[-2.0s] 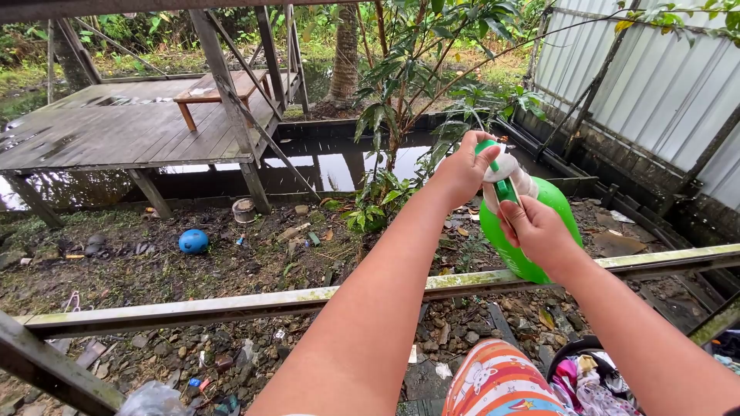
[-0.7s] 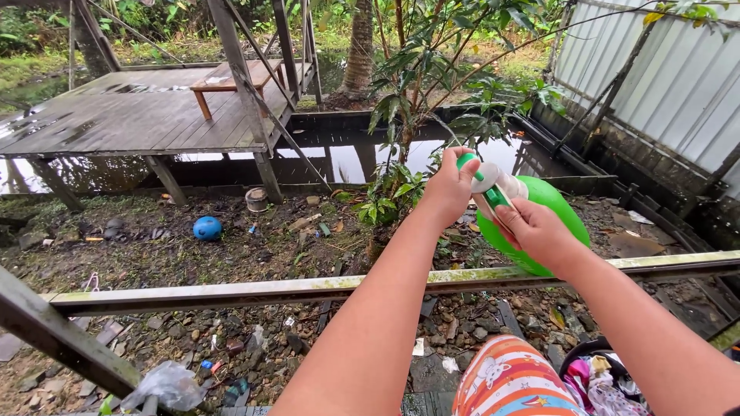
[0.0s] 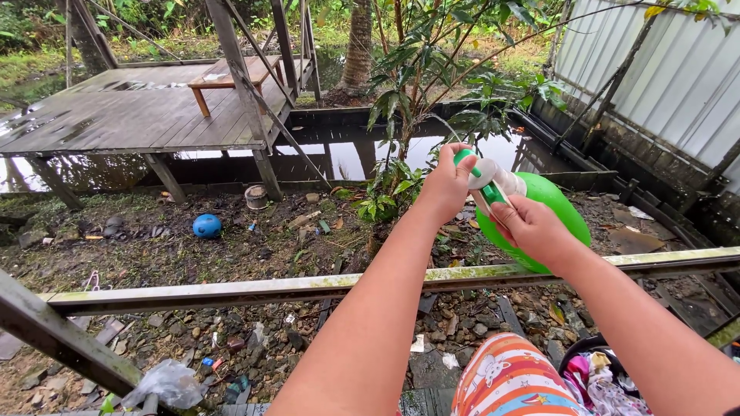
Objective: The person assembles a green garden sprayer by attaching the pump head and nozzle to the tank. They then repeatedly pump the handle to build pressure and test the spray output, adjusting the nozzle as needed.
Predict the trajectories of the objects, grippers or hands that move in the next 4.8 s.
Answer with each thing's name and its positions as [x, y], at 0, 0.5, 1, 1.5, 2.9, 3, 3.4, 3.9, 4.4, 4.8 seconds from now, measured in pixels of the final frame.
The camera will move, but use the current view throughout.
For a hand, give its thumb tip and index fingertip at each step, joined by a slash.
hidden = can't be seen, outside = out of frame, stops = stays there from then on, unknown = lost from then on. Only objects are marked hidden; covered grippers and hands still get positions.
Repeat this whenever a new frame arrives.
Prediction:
green pump garden sprayer: [524, 203] [521, 203] [523, 202] [522, 203] [515, 213] [517, 213] [528, 213] [522, 212] [506, 215] [514, 220]
left hand: [471, 153]/[468, 152] [459, 164]/[459, 162] [462, 166]/[462, 164] [457, 169]/[456, 167] [455, 193]/[440, 204] [459, 194]/[441, 203] [476, 187]/[454, 197] [468, 187]/[453, 190] [367, 143]/[377, 173] [405, 157]/[417, 171]
right hand: [493, 205]/[506, 236] [483, 209]/[497, 235] [485, 211]/[499, 237] [481, 213]/[496, 242] [463, 254]/[485, 269] [461, 248]/[491, 264] [471, 241]/[504, 265] [464, 241]/[494, 260] [458, 244]/[484, 257] [460, 245]/[484, 255]

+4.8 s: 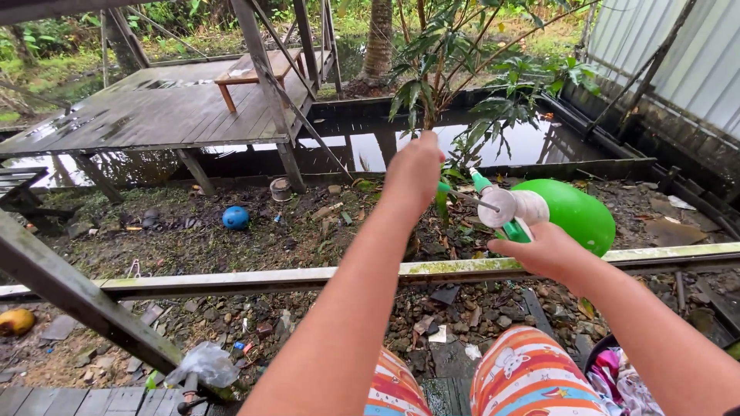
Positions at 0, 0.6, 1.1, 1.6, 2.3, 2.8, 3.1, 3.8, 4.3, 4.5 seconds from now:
left hand: [432, 149]/[443, 163] [491, 161]/[488, 179] [412, 90]/[437, 152] [455, 141]/[463, 172] [416, 134]/[440, 163] [431, 154]/[453, 183] [489, 164]/[494, 199] [408, 116]/[418, 164] [466, 138]/[470, 177] [483, 164]/[488, 197]
right hand: [488, 237]/[513, 247] [507, 230]/[520, 243] [510, 232]/[544, 249] [511, 236]/[522, 245] [512, 233]/[522, 243] [503, 239]/[518, 252] [496, 245]/[524, 260] [505, 245]/[535, 263] [501, 229]/[522, 247] [493, 246]/[516, 264]

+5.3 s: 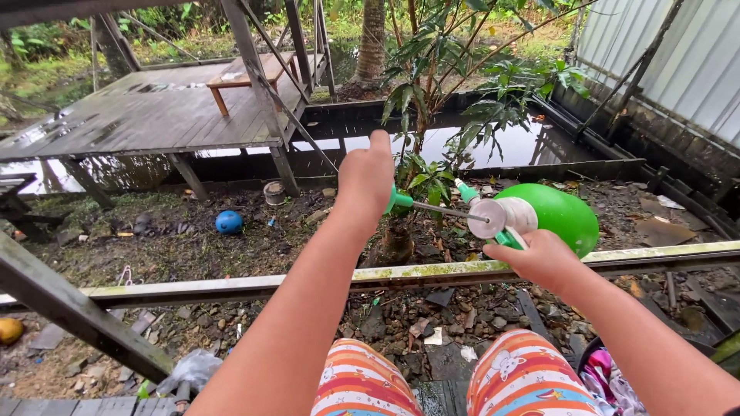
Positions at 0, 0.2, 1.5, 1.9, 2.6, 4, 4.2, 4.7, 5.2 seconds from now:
green pump garden sprayer: [534, 216] [535, 216] [522, 219] [542, 217] [570, 234] [558, 223] [559, 218] [543, 219] [558, 218]
left hand: [371, 143]/[392, 178] [381, 149]/[399, 176] [376, 164]/[395, 198] [400, 132]/[413, 160] [462, 156]/[463, 172] [464, 183]/[484, 207] [468, 179]/[487, 199] [384, 141]/[400, 172] [452, 119]/[440, 155]
right hand: [488, 247]/[518, 265] [496, 238]/[515, 258] [490, 252]/[523, 273] [488, 242]/[518, 266] [489, 251]/[507, 267] [504, 264]/[523, 273] [503, 254]/[527, 268] [499, 250]/[522, 263] [520, 257]/[558, 266]

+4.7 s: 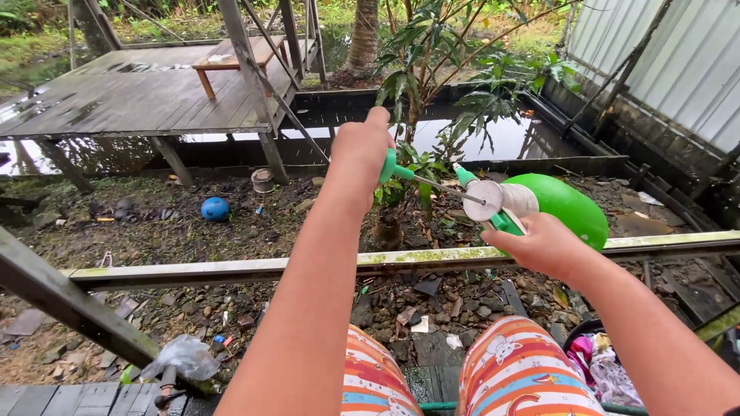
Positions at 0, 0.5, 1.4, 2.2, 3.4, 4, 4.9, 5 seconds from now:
green pump garden sprayer: [536, 206] [552, 205] [545, 199] [549, 203] [543, 198] [556, 204] [553, 196] [551, 200]
left hand: [382, 124]/[397, 155] [451, 103]/[438, 139] [463, 137]/[471, 172] [468, 170]/[480, 186] [456, 83]/[475, 110] [492, 93]/[513, 138] [514, 132]/[531, 149] [513, 133]/[516, 154]
right hand: [491, 237]/[513, 250] [512, 245]/[548, 254] [501, 244]/[532, 243] [499, 228]/[532, 243] [500, 220]/[540, 236] [513, 248]/[551, 259] stops

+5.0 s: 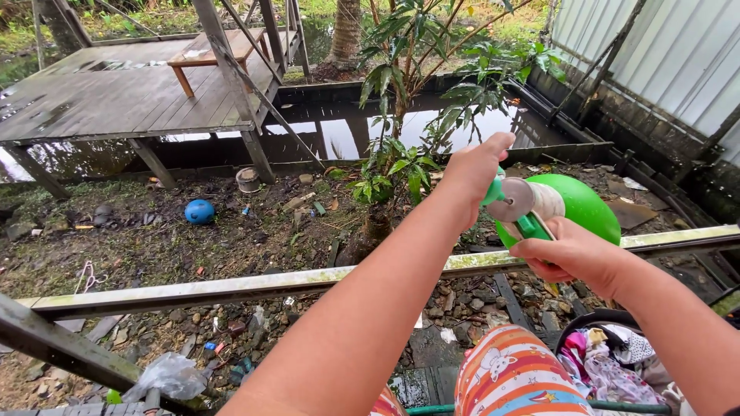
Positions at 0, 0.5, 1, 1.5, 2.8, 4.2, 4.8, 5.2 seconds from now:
green pump garden sprayer: [550, 207] [555, 211] [547, 213] [532, 205] [526, 213] [562, 220] [540, 210] [539, 211]
left hand: [510, 136]/[512, 158] [487, 153]/[475, 180] [502, 210]/[486, 208] [458, 166]/[448, 181] [402, 113]/[381, 148] [486, 143]/[504, 170] [475, 144]/[482, 174] [455, 154]/[461, 181]
right hand: [511, 253]/[550, 263] [509, 262]/[543, 267] [499, 255]/[544, 277] [499, 235]/[530, 254] [483, 234]/[509, 258] [513, 263]/[538, 270] [521, 216]/[531, 243] [498, 226]/[518, 255]

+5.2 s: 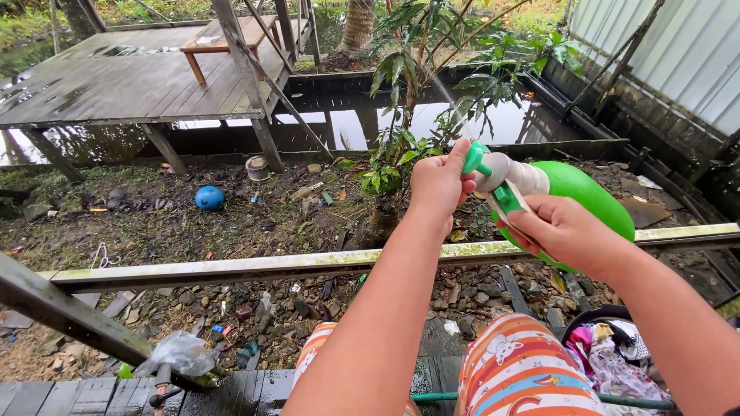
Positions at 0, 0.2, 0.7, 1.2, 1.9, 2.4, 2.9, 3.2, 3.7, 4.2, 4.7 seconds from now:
left hand: [466, 139]/[471, 166] [475, 131]/[476, 158] [479, 135]/[487, 144] [474, 139]/[479, 147] [474, 133]/[480, 140] [473, 133]/[481, 140] [477, 130]/[484, 137] [472, 133]/[478, 139] stops
right hand: [507, 212]/[525, 242] [508, 206]/[521, 233] [523, 191]/[510, 212] [522, 195]/[532, 222] [518, 190]/[505, 209] stops

